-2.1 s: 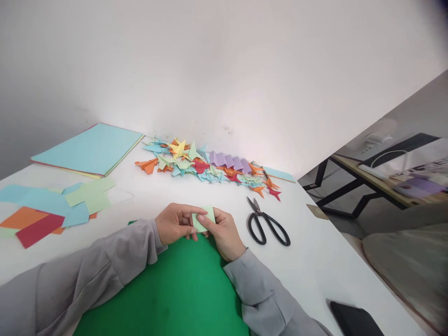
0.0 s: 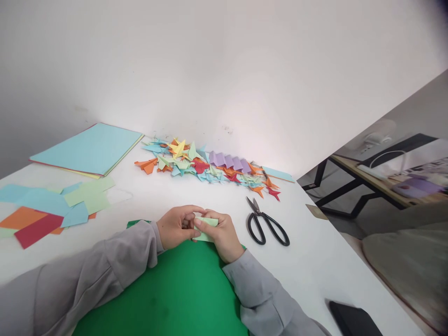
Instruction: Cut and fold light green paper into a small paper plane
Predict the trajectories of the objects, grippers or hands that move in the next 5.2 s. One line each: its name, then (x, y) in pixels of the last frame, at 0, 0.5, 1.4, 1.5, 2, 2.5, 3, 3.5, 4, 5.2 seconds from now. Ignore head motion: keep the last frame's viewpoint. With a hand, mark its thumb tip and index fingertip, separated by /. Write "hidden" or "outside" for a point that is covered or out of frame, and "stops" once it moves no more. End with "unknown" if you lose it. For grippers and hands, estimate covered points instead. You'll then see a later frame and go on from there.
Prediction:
light green folded paper: (204, 229) (205, 230) (203, 218) (200, 211) (198, 221) (199, 221) (197, 212) (197, 218) (196, 220) (197, 222)
left hand: (202, 235)/(209, 213) (203, 237)/(210, 212) (202, 222)/(201, 204) (200, 218)/(198, 201) (207, 232)/(205, 219) (205, 233)/(206, 217) (200, 211)/(200, 211) (201, 214)/(202, 207) (199, 213)/(201, 207) (196, 212)/(197, 209)
right hand: (195, 221)/(200, 229) (200, 214)/(202, 231) (209, 207)/(199, 220) (204, 211)/(198, 217) (204, 212)/(203, 230) (199, 215)/(198, 225) (202, 212)/(201, 213) stops

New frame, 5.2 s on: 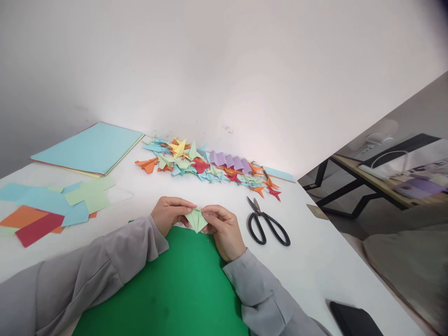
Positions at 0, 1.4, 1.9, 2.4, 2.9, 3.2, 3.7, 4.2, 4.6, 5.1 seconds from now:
light green folded paper: (197, 220) (195, 222) (196, 224) (196, 224) (197, 229) (196, 236) (198, 232) (196, 233) (197, 232) (198, 220)
left hand: (195, 210)/(197, 207) (202, 218)/(198, 212) (201, 212)/(198, 221) (200, 208)/(196, 220) (203, 215)/(196, 223) (204, 226)/(196, 231) (205, 216)/(195, 227) (203, 215)/(194, 225) (204, 216)/(191, 225) (205, 218)/(196, 224)
right hand: (204, 213)/(202, 211) (200, 210)/(198, 218) (202, 210)/(202, 221) (202, 211)/(205, 222) (202, 210)/(206, 229) (197, 216)/(206, 233) (202, 209)/(208, 231) (197, 214)/(205, 233) (198, 215)/(212, 237) (206, 208)/(204, 228)

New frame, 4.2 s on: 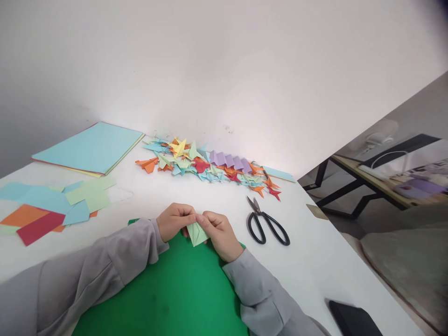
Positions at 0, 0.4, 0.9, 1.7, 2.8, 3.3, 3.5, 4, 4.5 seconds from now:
light green folded paper: (197, 233) (198, 232) (198, 221) (198, 216) (199, 210) (194, 202) (196, 206) (196, 210) (192, 215)
left hand: (204, 215)/(195, 226) (204, 216)/(191, 225) (206, 219)/(197, 224) (206, 221)/(195, 221) (202, 213)/(202, 212) (196, 204)/(200, 200) (192, 208)/(200, 203) (194, 205)/(194, 195) (197, 213)/(195, 205)
right hand: (198, 215)/(205, 233) (198, 215)/(212, 237) (206, 208)/(204, 228) (197, 218)/(202, 221) (212, 204)/(204, 216) (212, 203)/(208, 204) (207, 205)/(207, 206) (204, 211)/(206, 202) (201, 212)/(200, 206)

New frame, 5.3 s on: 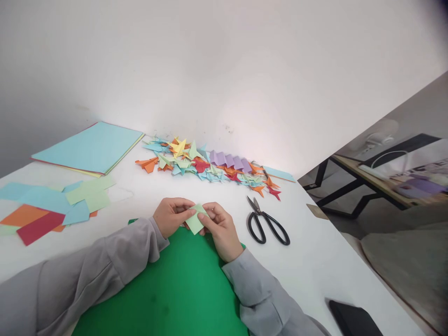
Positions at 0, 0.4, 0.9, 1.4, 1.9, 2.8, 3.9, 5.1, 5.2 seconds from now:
right hand: (199, 213)/(201, 211) (199, 214)/(200, 209) (201, 212)/(199, 210) (203, 211)/(201, 208) (203, 213)/(201, 212) (200, 213)/(202, 216) (204, 210)/(204, 222) (197, 216)/(201, 225) (202, 211)/(202, 221)

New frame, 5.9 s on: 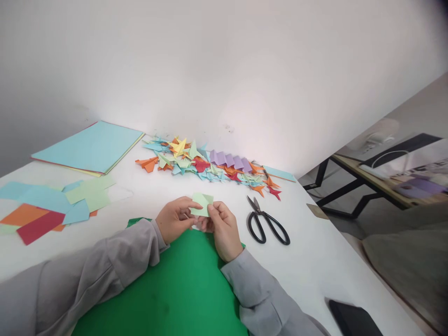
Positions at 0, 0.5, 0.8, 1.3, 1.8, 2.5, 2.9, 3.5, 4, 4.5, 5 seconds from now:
left hand: (201, 221)/(203, 209) (197, 216)/(196, 206) (196, 214)/(197, 204) (199, 214)/(197, 210) (201, 217)/(198, 214) (202, 214)/(193, 214) (202, 211)/(191, 212) (199, 209)/(189, 208) (198, 204)/(191, 203) (200, 214)/(189, 202) (201, 214)/(189, 204)
right hand: (209, 204)/(206, 211) (203, 220)/(199, 204) (202, 217)/(199, 204) (200, 215)/(202, 212) (203, 211)/(206, 213) (205, 209)/(209, 212) (206, 208)/(211, 213) (207, 207)/(212, 212) (206, 208)/(211, 213) (203, 211)/(211, 213) (202, 210)/(210, 206)

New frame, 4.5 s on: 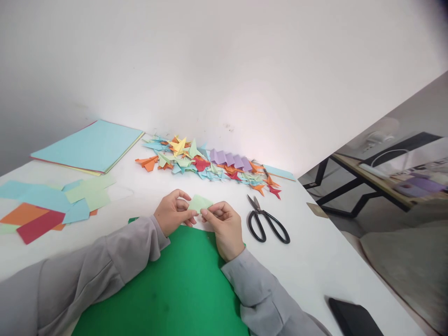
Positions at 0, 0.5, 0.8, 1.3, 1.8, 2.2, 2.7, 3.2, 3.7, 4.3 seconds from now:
light green folded paper: (199, 204) (200, 205) (200, 205) (204, 203) (201, 206) (199, 209) (203, 210) (206, 207) (205, 207) (202, 215)
left hand: (200, 212)/(189, 201) (201, 212)/(189, 202) (202, 212)/(190, 202) (199, 210)/(196, 199) (204, 215)/(201, 213) (207, 218)/(200, 227) (207, 219)/(205, 232) (200, 202)/(202, 218) (204, 214)/(198, 222) (202, 214)/(192, 213)
right hand: (203, 209)/(211, 211) (203, 209)/(210, 205) (203, 208)/(204, 218) (207, 205)/(209, 217) (203, 208)/(207, 219) (199, 211)/(199, 222) (203, 210)/(207, 240) (208, 206)/(208, 232) (206, 207)/(208, 235) (194, 219)/(194, 234)

